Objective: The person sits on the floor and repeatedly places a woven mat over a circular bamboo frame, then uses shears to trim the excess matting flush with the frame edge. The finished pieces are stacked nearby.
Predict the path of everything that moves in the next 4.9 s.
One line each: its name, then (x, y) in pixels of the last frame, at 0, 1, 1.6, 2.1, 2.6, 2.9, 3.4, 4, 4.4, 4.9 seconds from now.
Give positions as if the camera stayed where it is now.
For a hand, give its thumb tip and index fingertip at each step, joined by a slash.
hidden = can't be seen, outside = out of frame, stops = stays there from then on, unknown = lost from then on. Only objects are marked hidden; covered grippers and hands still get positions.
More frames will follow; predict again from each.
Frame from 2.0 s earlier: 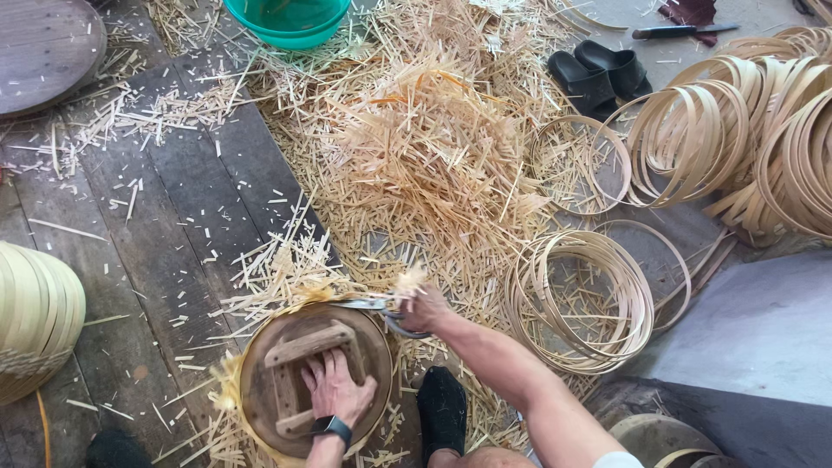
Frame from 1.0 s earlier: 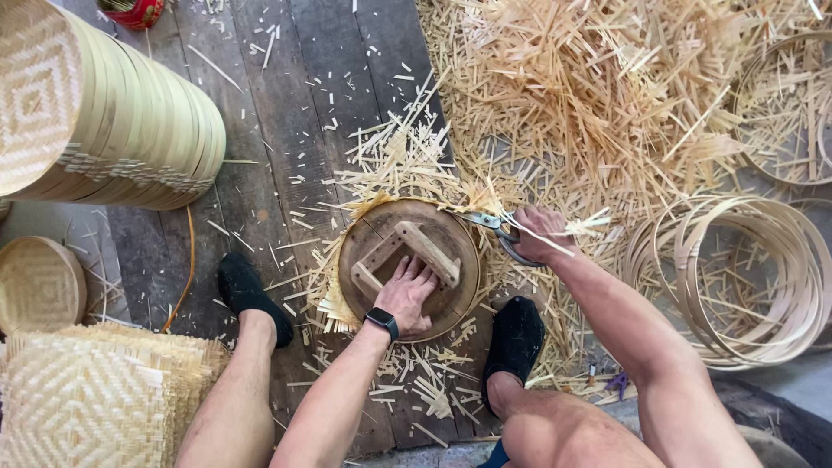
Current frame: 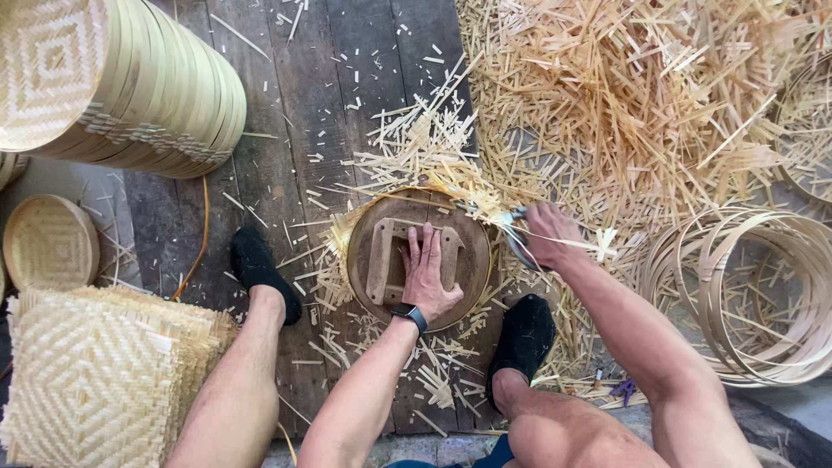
metal shears: (510, 225) (492, 216) (487, 222) (492, 217) (483, 214) (490, 217) (565, 198) (624, 175) (573, 216) (594, 203)
round wooden mold with feet: (417, 260) (414, 259) (413, 259) (411, 262) (408, 264) (410, 265) (412, 269) (419, 270) (423, 272) (423, 280)
round woven bamboo tray: (417, 260) (414, 257) (413, 258) (411, 260) (408, 263) (410, 265) (412, 269) (419, 270) (423, 272) (423, 280)
left hand: (457, 286)/(434, 227) (461, 258)/(410, 236) (451, 283)/(416, 234) (441, 306)/(428, 248) (412, 323)/(431, 263) (406, 325)/(434, 270) (411, 325)/(436, 272) (441, 299)/(440, 278) (450, 201)/(443, 198) (460, 216)/(455, 215)
right hand: (513, 230)/(534, 214) (508, 225)/(522, 204) (505, 209)/(510, 200) (511, 223)/(519, 210) (505, 230)/(510, 208) (503, 234)/(517, 201) (549, 204)/(561, 215) (612, 185)/(632, 193) (570, 244)/(587, 233) (485, 268)/(489, 269)

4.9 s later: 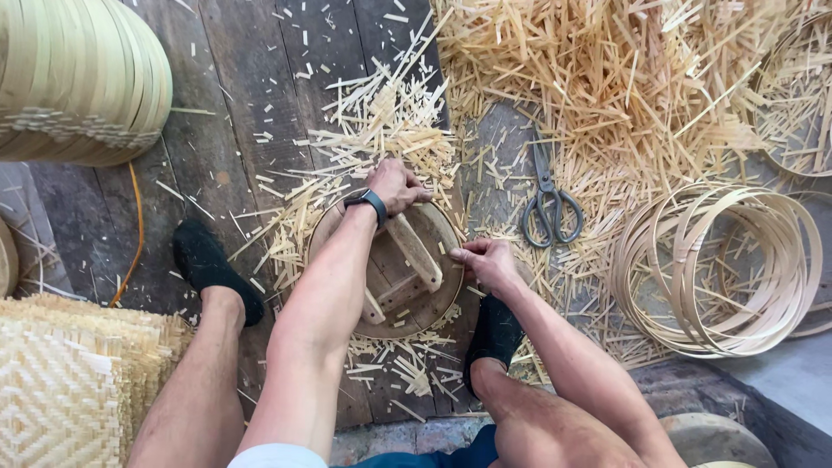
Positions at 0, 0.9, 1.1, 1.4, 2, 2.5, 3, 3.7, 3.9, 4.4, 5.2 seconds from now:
round wooden mold with feet: (387, 265) (370, 254) (371, 254) (364, 234) (386, 231) (523, 247) (498, 253) (390, 272) stops
round woven bamboo tray: (387, 265) (376, 249) (379, 247) (375, 225) (388, 223) (480, 183) (319, 148) (424, 207) (424, 201) (382, 35) outside
left hand: (425, 194)/(420, 192) (313, 226)/(301, 227) (313, 265)/(318, 269) (330, 271)/(328, 272) (369, 276)/(365, 266) (447, 251)/(421, 193) (236, 194)/(252, 167) (420, 192)/(402, 166) (518, 244)/(516, 212) (333, 162)/(343, 142) outside
right hand: (453, 251)/(457, 249) (448, 267)/(449, 261) (447, 269)/(453, 258) (450, 240)/(452, 229) (468, 224)/(479, 214) (566, 169)/(486, 159) (556, 189)/(495, 188) (531, 258)/(528, 260) (527, 256)/(529, 260) (529, 257)/(534, 263) (528, 249)/(528, 247)

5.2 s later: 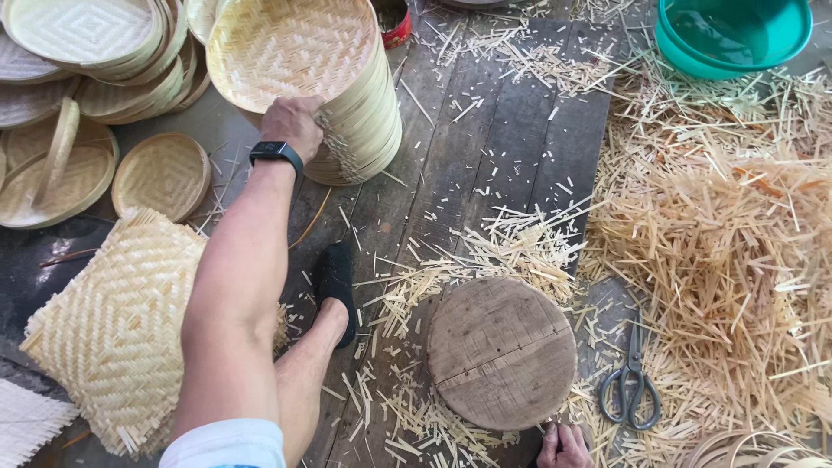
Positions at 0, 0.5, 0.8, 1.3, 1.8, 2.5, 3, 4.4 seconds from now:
round woven bamboo tray: (293, 47) (313, 52) stops
square woven bamboo mat: (123, 328) (123, 328) (134, 318) (121, 318) (399, 294) (475, 347) (477, 342) (455, 328)
left hand: (309, 118)/(323, 100) (264, 323)/(211, 261) (206, 362)/(172, 333) (182, 358)/(170, 362) (373, 380)/(374, 375) (401, 324)/(387, 315) (405, 328)/(394, 324) (409, 323)/(391, 296)
right hand: (553, 422)/(553, 421) (552, 410)/(551, 412) (554, 407)/(555, 409) (556, 408)/(557, 415) (576, 393)/(557, 387) (533, 384)/(543, 381) (464, 392)/(473, 356) outside

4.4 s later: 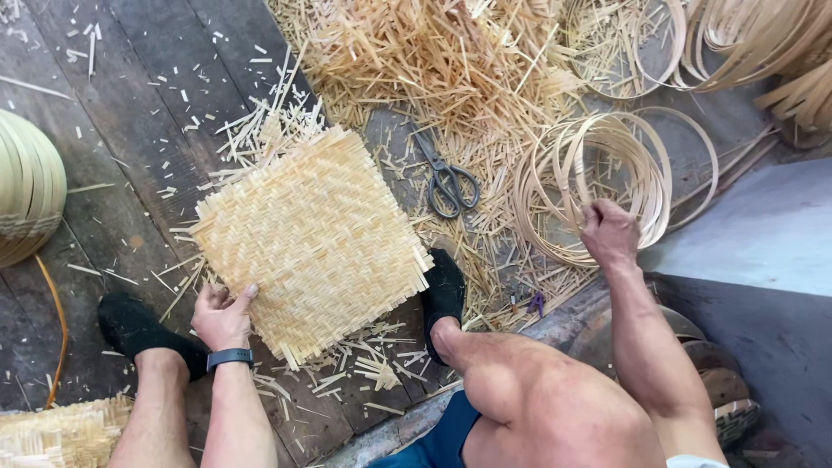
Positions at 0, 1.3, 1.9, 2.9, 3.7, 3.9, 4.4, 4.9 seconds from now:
square woven bamboo mat: (312, 244) (317, 240) (327, 236) stops
thin bamboo hoop: (611, 179) (592, 185) (396, 197) (296, 241) (319, 251) (318, 249) (318, 246) (320, 256)
left hand: (254, 289)/(217, 283) (260, 266)/(221, 261) (259, 217)/(296, 216) (191, 310)/(201, 291) (254, 301)/(244, 298) (257, 302)/(246, 299) (257, 300)/(246, 298) (260, 308)/(244, 303)
right hand: (585, 210)/(588, 208) (546, 247)/(546, 239) (498, 293)/(477, 278) (374, 204)/(375, 189) (378, 220)/(381, 208) (379, 218)/(383, 205) (377, 211)/(382, 201) (370, 222)/(376, 208)

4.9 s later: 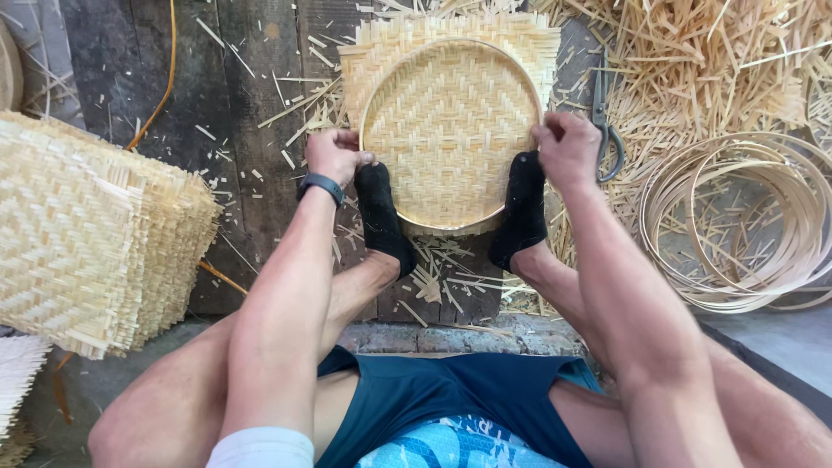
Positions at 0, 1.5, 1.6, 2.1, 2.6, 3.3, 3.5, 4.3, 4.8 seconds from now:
metal shears: (603, 127) (603, 127) (603, 127) (603, 127) (603, 127) (603, 127) (603, 127) (603, 127) (563, 141)
round wooden mold with feet: hidden hidden hidden hidden hidden hidden hidden (478, 150) (442, 158)
square woven bamboo mat: (450, 125) (448, 150) (449, 152) (445, 161) (455, 161) (483, 145) (483, 145) (479, 151) (443, 161)
thin bamboo hoop: (451, 134) (448, 141) (449, 144) (445, 157) (458, 161) (482, 148) (482, 148) (482, 152) (443, 161)
left hand: (371, 150)/(357, 136) (435, 42)/(431, 52) (434, 48)/(425, 77) (426, 58)/(415, 74) (367, 83)/(379, 125) (384, 101)/(361, 103) (391, 102)/(379, 106) (365, 113)/(402, 127) (480, 131)/(417, 111)
right hand: (532, 128)/(543, 117) (464, 42)/(464, 39) (466, 50)/(467, 53) (502, 58)/(503, 80) (378, 79)/(407, 76) (655, 170)/(674, 153) (664, 206)/(670, 200) (595, 129)/(557, 123) (551, 180)/(582, 166)

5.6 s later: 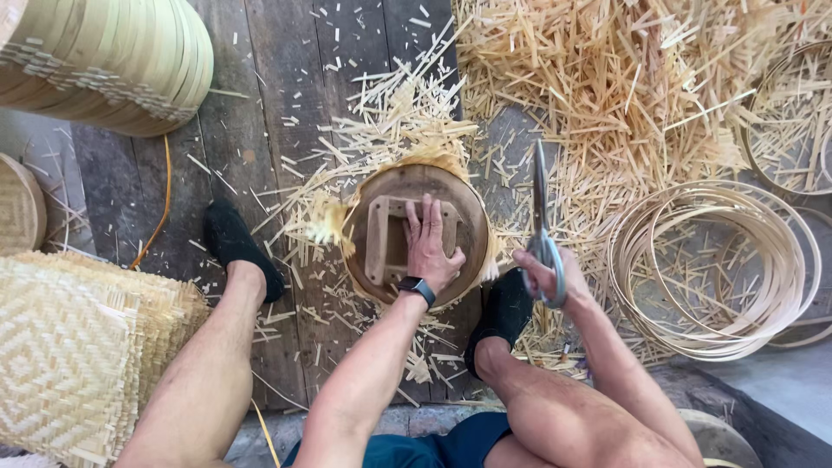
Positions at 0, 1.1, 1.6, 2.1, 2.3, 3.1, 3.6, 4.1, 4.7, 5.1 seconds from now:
metal shears: (542, 241) (516, 211) (510, 196) (504, 199) (522, 211) (504, 209) (501, 211) (491, 209) (479, 200) (477, 202)
round wooden mold with feet: (416, 235) (433, 245) (438, 241) (428, 244) (421, 242) (407, 250) stops
square woven bamboo mat: (413, 234) (434, 245) (439, 241) (429, 244) (422, 241) (406, 249) stops
thin bamboo hoop: (416, 235) (435, 245) (440, 242) (430, 244) (422, 243) (407, 250) stops
left hand: (458, 252)/(435, 200) (461, 280)/(481, 229) (448, 284)/(486, 240) (474, 259)/(443, 217) (462, 270)/(439, 221) (428, 297)/(434, 240) (436, 269)/(411, 217) (452, 269)/(418, 216) (446, 292)/(444, 230) (419, 305)/(447, 249)
right hand: (516, 255)/(523, 265) (530, 234)/(546, 207) (530, 219)/(545, 196) (531, 219)/(532, 214) (537, 231)/(539, 224) (517, 212)/(527, 208) (521, 214)/(520, 208) (518, 223)/(523, 205) (494, 207)/(510, 190) (495, 213)/(507, 190)

